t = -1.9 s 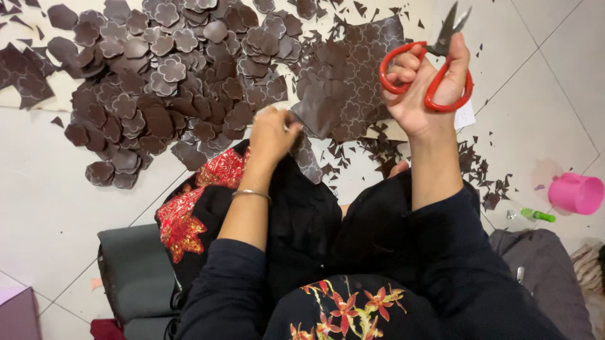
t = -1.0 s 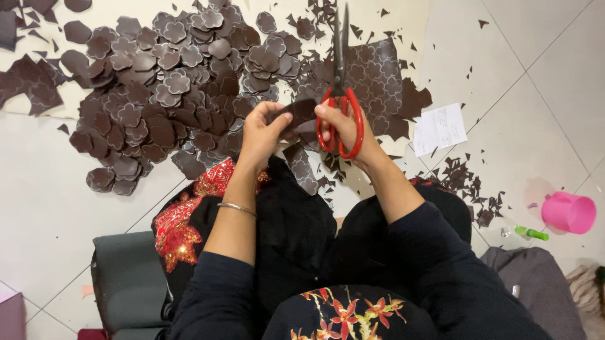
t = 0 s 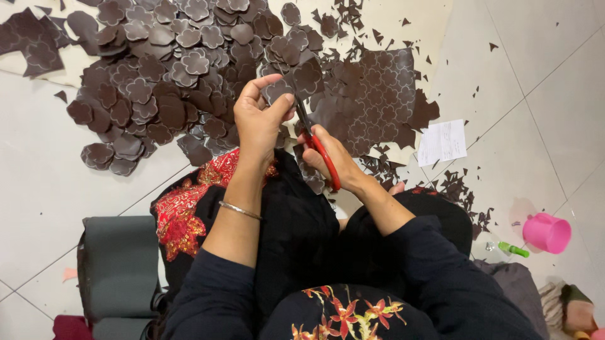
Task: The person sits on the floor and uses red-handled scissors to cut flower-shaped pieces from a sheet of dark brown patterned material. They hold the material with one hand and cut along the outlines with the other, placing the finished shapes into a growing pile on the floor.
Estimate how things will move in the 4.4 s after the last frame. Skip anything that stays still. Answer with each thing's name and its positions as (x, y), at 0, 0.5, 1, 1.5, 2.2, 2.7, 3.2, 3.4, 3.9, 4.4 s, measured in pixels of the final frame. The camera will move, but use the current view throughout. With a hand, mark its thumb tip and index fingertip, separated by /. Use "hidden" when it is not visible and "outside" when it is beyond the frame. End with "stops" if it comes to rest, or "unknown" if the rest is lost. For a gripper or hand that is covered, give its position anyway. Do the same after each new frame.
red-handled scissors: (308, 134) (310, 133) (311, 132) (312, 130) (317, 128) (315, 127) (313, 127) (314, 127) (317, 127) (323, 120)
left hand: (289, 95)/(280, 78) (292, 96)/(283, 78) (293, 94)/(285, 78) (290, 94)/(283, 77) (278, 93)/(272, 76) (291, 99)/(281, 75) (293, 99)/(280, 74) (295, 101)/(280, 74) (293, 101)/(279, 78) (290, 101)/(287, 90)
right hand: (304, 154)/(303, 140) (317, 148)/(302, 145) (321, 148)/(306, 147) (323, 149)/(310, 148) (322, 139)/(319, 149) (318, 149)/(308, 139) (318, 149)/(309, 142) (318, 148)/(309, 140) (325, 143)/(316, 148) (325, 140)/(316, 133)

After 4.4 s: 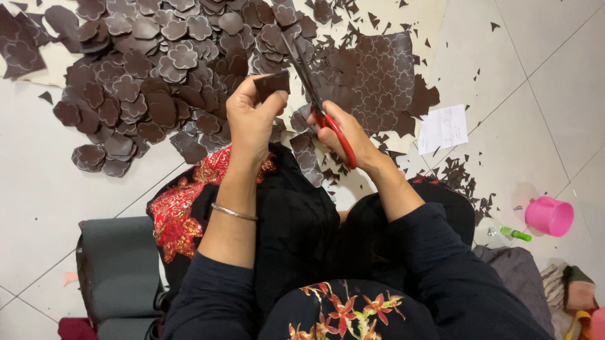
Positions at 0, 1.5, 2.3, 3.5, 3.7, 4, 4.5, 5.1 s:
red-handled scissors: (320, 111) (320, 118) (322, 118) (347, 99) (342, 101) (327, 110) (311, 120) (312, 120)
brown leather flower piece: (272, 85) (279, 92) (280, 92) (306, 114) (308, 110) (276, 83) (282, 86) (286, 87)
left hand: (284, 93)/(280, 81) (292, 98)/(291, 100) (292, 98)/(289, 103) (309, 127)/(304, 126) (311, 112)/(309, 110) (281, 86)/(276, 86) (290, 88)/(285, 87) (294, 90)/(289, 89)
right hand: (322, 132)/(312, 124) (333, 145)/(319, 134) (335, 143)/(318, 131) (321, 120)/(326, 109) (315, 125)/(319, 114) (310, 125)/(313, 111) (308, 146)/(303, 125) (321, 143)/(299, 125)

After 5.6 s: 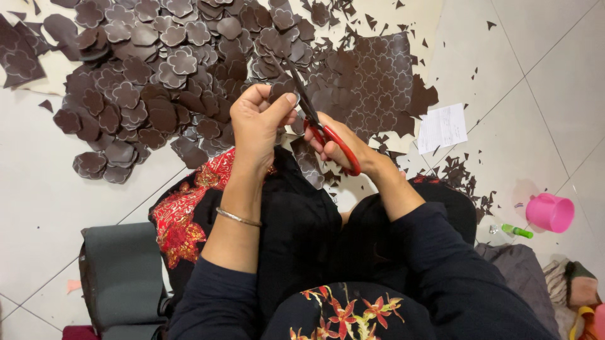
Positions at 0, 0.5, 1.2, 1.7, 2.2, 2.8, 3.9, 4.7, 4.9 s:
red-handled scissors: (313, 121) (313, 121) (308, 122) (316, 114) (309, 120) (310, 121) (319, 109) (345, 90) (351, 87)
brown leather flower piece: (283, 93) (282, 95) (285, 96) (285, 95) (275, 89) (278, 90) (277, 91) (311, 112) (298, 102)
left hand: (291, 94)/(285, 94) (292, 96)/(284, 97) (291, 98)/(284, 99) (290, 100)/(289, 96) (282, 95)/(280, 91) (285, 97)/(282, 94) (276, 96)/(279, 89) (302, 110)/(306, 117) (295, 106)/(297, 102)
right hand: (331, 146)/(306, 133) (335, 145)/(309, 140) (324, 141)/(300, 139) (317, 128)/(311, 130) (312, 150)/(302, 127) (321, 147)/(304, 133) (321, 120)/(309, 122) (321, 112)/(329, 103) (329, 104)/(334, 98)

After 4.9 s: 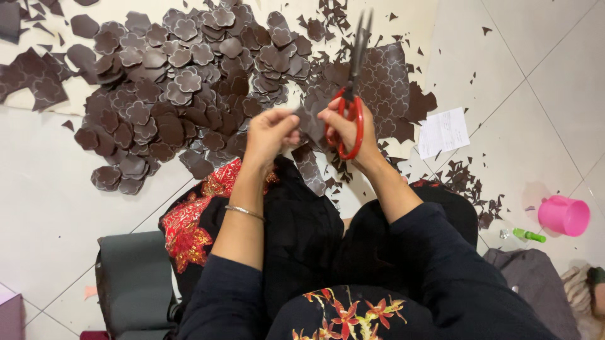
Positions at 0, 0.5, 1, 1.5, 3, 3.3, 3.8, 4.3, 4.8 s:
red-handled scissors: (349, 96) (367, 92) (376, 88) (379, 89) (384, 89) (381, 90) (380, 89) (372, 95) (369, 92)
brown leather flower piece: (299, 113) (197, 107) hidden hidden hidden hidden hidden hidden hidden
left hand: (297, 117)/(298, 113) (208, 94)/(171, 86) (286, 91)/(280, 58) (286, 101)/(273, 67) (302, 95)/(292, 61) (286, 93)/(277, 67) (286, 82)/(276, 59) (277, 28)/outside (300, 83)/(305, 80)
right hand: (328, 114)/(333, 108) (345, 96)/(344, 98) (355, 89)/(352, 90) (359, 89)/(354, 91) (366, 88)/(360, 92) (364, 90)/(358, 92) (362, 90)/(357, 92) (355, 97)/(347, 98) (351, 91)/(345, 95)

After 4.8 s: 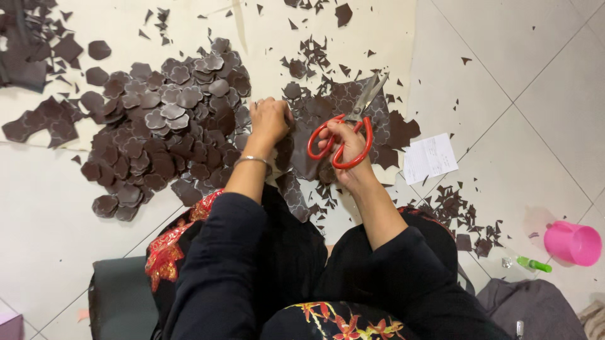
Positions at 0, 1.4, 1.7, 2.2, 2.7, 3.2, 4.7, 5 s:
red-handled scissors: (351, 122) (326, 129) (323, 130) (291, 154) stops
small brown leather piece with flower outline: hidden (286, 143) (280, 140) (261, 130) (266, 131) (264, 131) (263, 136) (265, 136)
left hand: (289, 115)/(293, 112) (292, 144)/(288, 127) (286, 140)/(283, 134) (267, 130)/(260, 120) (274, 132)/(267, 120) (272, 132)/(265, 120) (271, 134)/(261, 123) (274, 136)/(263, 125)
right hand: (333, 122)/(329, 125) (304, 146)/(312, 138) (302, 145)/(311, 141) (285, 168)/(289, 162) (287, 170)/(288, 163) (295, 169)/(293, 170) (294, 168)/(297, 174) (296, 165)/(300, 175)

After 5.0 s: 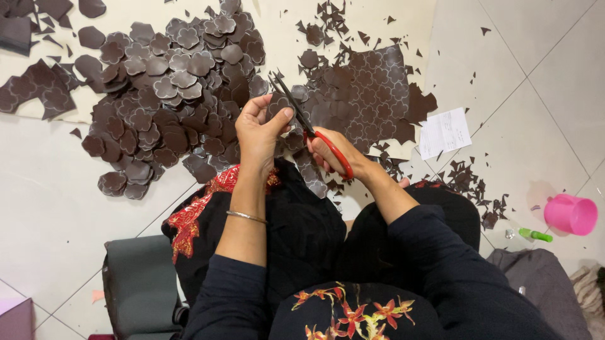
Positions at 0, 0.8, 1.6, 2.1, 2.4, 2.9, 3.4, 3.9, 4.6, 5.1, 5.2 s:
left hand: (289, 109)/(277, 97) (283, 107)/(280, 98) (289, 109)/(279, 92) (288, 110)/(278, 92) (285, 111)/(275, 94) (278, 107)/(269, 94) (280, 107)/(269, 94) (283, 108)/(273, 96) (284, 108)/(276, 97) (275, 106)/(274, 99) (277, 107)/(273, 94)
right hand: (316, 140)/(315, 151) (309, 144)/(314, 133) (316, 142)/(305, 140) (320, 140)/(311, 146) (320, 142)/(319, 148) (316, 146)/(321, 150) (315, 146)/(305, 146) (315, 147)/(308, 148) (320, 145)/(319, 151) (318, 139)/(311, 135) (314, 145)/(308, 138)

